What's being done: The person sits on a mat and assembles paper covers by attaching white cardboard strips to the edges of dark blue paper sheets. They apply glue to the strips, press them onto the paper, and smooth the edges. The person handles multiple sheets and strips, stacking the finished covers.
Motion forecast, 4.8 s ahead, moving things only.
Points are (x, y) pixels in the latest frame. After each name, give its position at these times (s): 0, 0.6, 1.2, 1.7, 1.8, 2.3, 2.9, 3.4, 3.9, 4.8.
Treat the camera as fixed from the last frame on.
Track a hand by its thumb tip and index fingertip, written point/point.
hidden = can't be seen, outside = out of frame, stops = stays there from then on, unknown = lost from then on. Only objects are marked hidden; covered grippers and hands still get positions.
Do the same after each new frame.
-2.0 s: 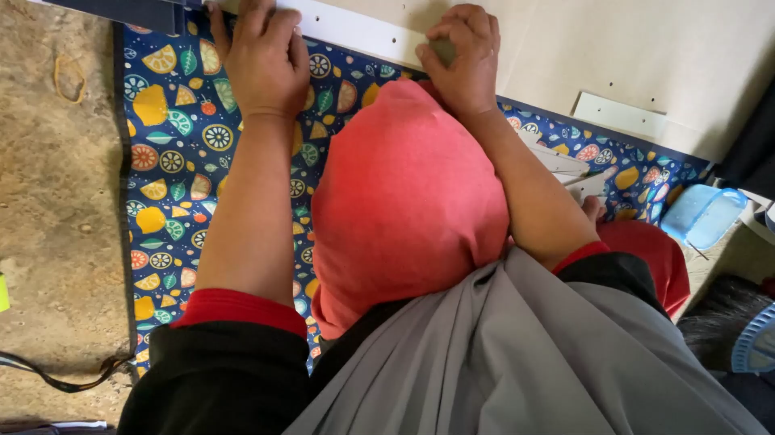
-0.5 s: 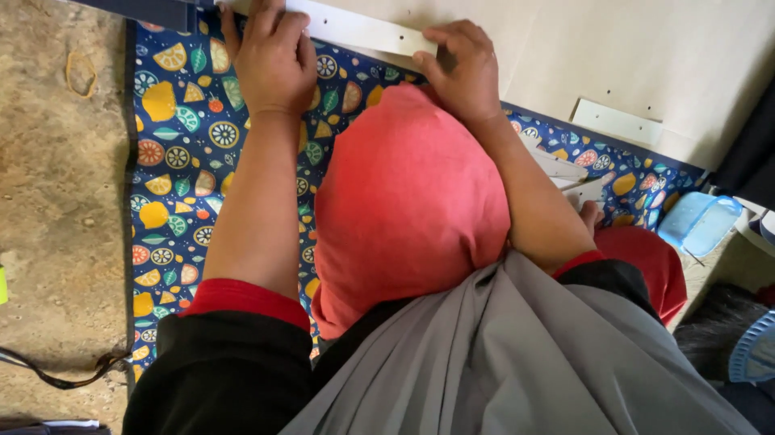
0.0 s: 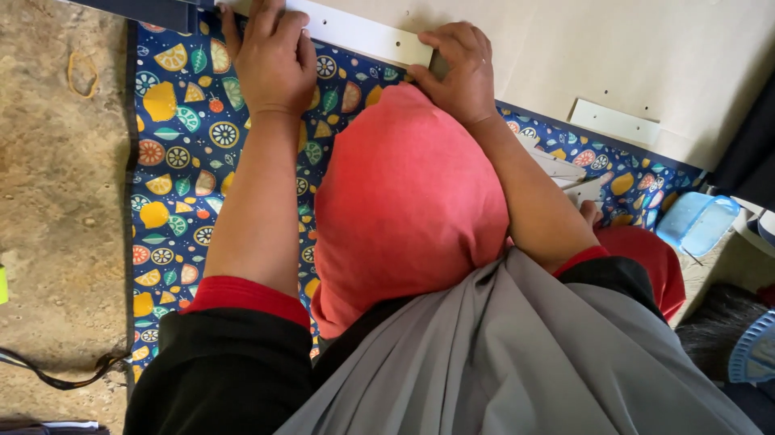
left hand: (299, 29)/(306, 25) (300, 31)/(306, 29) (301, 30)/(307, 22) (301, 31)/(309, 30) (302, 32)/(310, 31) (303, 36)/(313, 32) (299, 38)/(307, 36) (298, 37)/(306, 35) (298, 36)/outside (310, 33)/(310, 25)
right hand: (413, 70)/(421, 39) (414, 65)/(421, 37) (414, 67)/(421, 38) (416, 66)/(422, 38) (415, 66)/(422, 39) (421, 70)/(424, 43) (418, 70)/(423, 44) (414, 73)/(416, 43) (425, 85)/(435, 47) (414, 86)/(426, 35)

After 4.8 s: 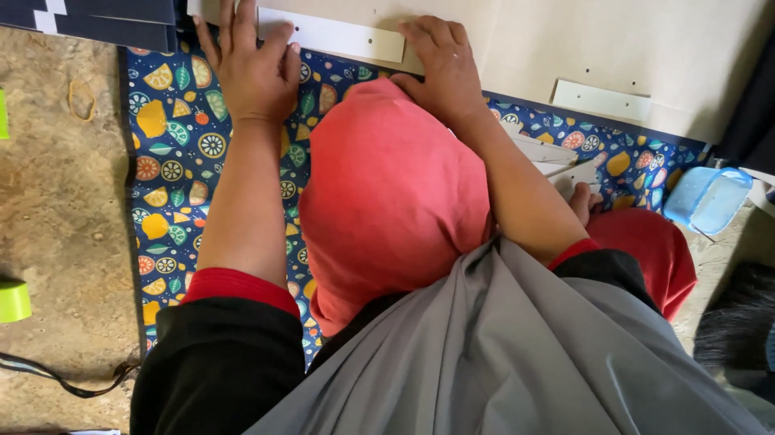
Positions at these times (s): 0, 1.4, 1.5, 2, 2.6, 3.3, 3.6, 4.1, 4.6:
white cardboard strip with holes: (332, 36) (318, 32) (325, 32) (326, 32) (324, 32) (291, 22) (382, 50) stops
left hand: (292, 38)/(290, 31) (282, 37)/(286, 31) (282, 35)/(287, 28) (280, 32)/(284, 24) (279, 32)/(267, 16) (243, 32)/outside (487, 54)/(539, 18) (508, 207)/(542, 175) (503, 196)/(496, 167)
right hand: (399, 77)/(402, 25) (375, 28)/(370, 22) (388, 32)/(378, 5) (396, 65)/(389, 42) (427, 83)/(427, 69) (587, 193)/(590, 176) (686, 209)/(690, 199) (623, 198)/(622, 182) (588, 182)/(591, 168)

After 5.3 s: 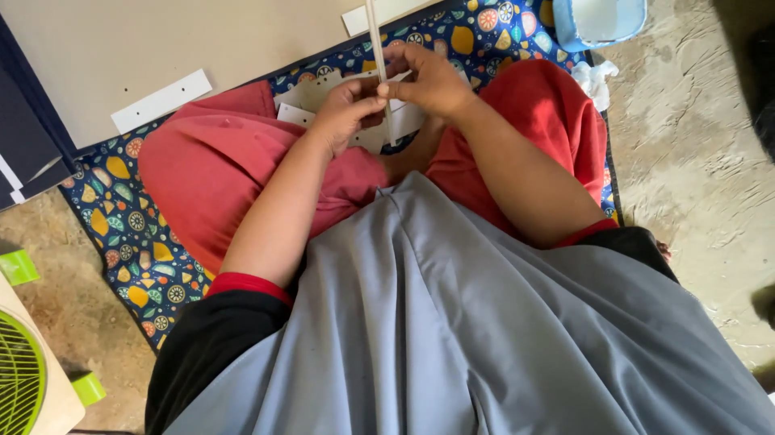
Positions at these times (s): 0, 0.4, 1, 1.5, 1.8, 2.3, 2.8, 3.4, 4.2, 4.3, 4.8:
white cardboard strip with holes: (380, 63) (383, 68) (379, 73) (381, 73) (395, 63) (403, 17) (373, 73) (370, 57) (382, 52) stops
small stack of cardboard strips: (377, 63) (379, 67) (377, 72) (374, 74) (375, 71) (407, 95) stops
left hand: (381, 101)/(385, 88) (377, 101)/(384, 90) (386, 108)/(384, 93) (380, 108)/(382, 92) (378, 107)/(380, 94) (386, 97)/(376, 78) (354, 71)/(346, 55) (341, 71)/(333, 61) (343, 67)/(342, 52) (344, 68)/(342, 54) (349, 72)/(348, 56)
right hand: (384, 93)/(383, 56) (389, 92)/(384, 58) (384, 98)/(380, 58) (394, 96)/(382, 60) (408, 80)/(401, 72) (435, 51)/(430, 34) (407, 80)/(404, 70) (421, 58)/(423, 46) (438, 33)/(440, 19) stops

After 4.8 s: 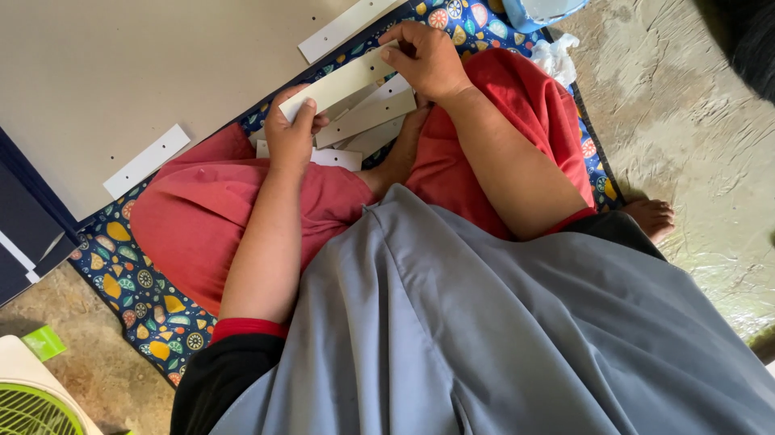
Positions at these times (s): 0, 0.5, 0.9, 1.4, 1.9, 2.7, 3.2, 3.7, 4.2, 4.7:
white cardboard strip with holes: (341, 80) (347, 78) (352, 70) (348, 64) (353, 69) (353, 69) (378, 83) (358, 97) (363, 94) (366, 94)
thin glue brush: hidden hidden hidden hidden hidden hidden (393, 98) (405, 91) (410, 87) (352, 133)
left hand: (310, 104)/(306, 88) (315, 105)/(310, 88) (318, 105)/(315, 86) (317, 102)/(312, 83) (322, 102)/(317, 84) (322, 104)/(317, 85) (333, 125)/(328, 98) (324, 140)/(319, 114) (316, 135)/(315, 111) (318, 136)/(317, 113)
right hand: (387, 54)/(384, 42) (392, 40)/(388, 21) (413, 31)/(416, 16) (567, 28)/(593, 8) (574, 7)/(570, 21) outside/(590, 6) (441, 85)/(438, 78) (441, 112)/(439, 114) (450, 107)/(447, 97) (387, 152)/(379, 147)

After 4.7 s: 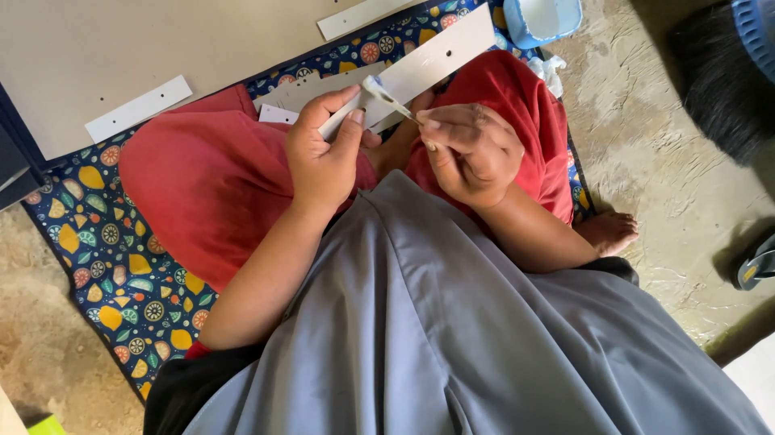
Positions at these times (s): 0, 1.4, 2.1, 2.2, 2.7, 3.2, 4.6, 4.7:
white cardboard strip with holes: (408, 76) (410, 73) (396, 68) (396, 68) (406, 73) (399, 72) (381, 48) (378, 53)
thin glue brush: (400, 108) (416, 101) (448, 80) (449, 80) (443, 82) (417, 99) (510, 61) (612, 28)
left hand: (353, 112)/(357, 88) (350, 116)/(354, 91) (337, 112)/(339, 88) (341, 114)/(341, 89) (347, 118)/(348, 94) (343, 117)/(344, 92) (337, 112)/(322, 83) (340, 108)/(325, 80)
right hand: (432, 130)/(424, 126) (443, 140)/(431, 134) (492, 108)/(478, 110) (489, 109)/(475, 112) (491, 106)/(476, 109) (459, 126)/(448, 128) (555, 97)/(548, 101) (624, 37)/(621, 34)

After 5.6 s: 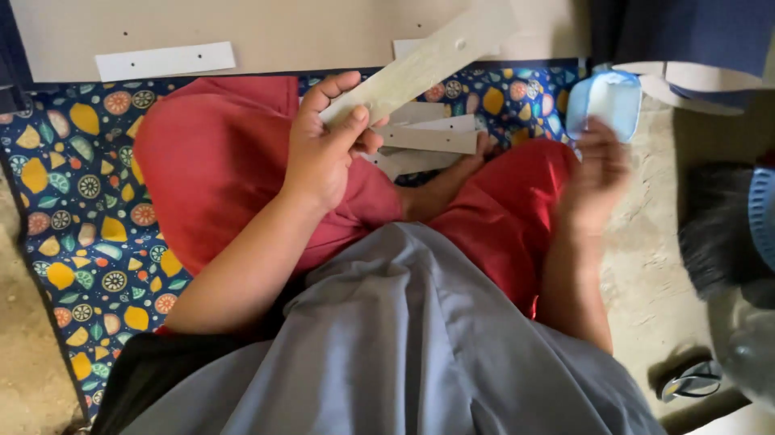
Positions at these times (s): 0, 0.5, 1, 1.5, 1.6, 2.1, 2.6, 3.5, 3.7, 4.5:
white cardboard strip with holes: (165, 62) (165, 62) (165, 62) (165, 62) (165, 62) (193, 86) (199, 89) (153, 86) stops
white cardboard strip with holes: (412, 73) (410, 67) (442, 90) (474, 30) (477, 25) (469, 32) (409, 70) (517, 56) (523, 65) (509, 122)
left hand: (362, 114)/(355, 81) (352, 120)/(342, 97) (380, 127)/(371, 98) (316, 118)/(288, 64) (245, 100)/(205, 48) (212, 101)/(182, 59) (203, 104)/(193, 79) (257, 83)/(260, 34) (365, 78)/(375, 35) (382, 70)/(390, 31)
right hand: (586, 144)/(587, 128) (397, 134)/(400, 91) (385, 150)/(381, 127) (440, 86)/(426, 62) (451, 74)/(433, 56) (442, 80)/(428, 69) (390, 120)/(387, 112) (499, 111)/(501, 99) (531, 108)/(532, 103) (541, 108)/(544, 90)

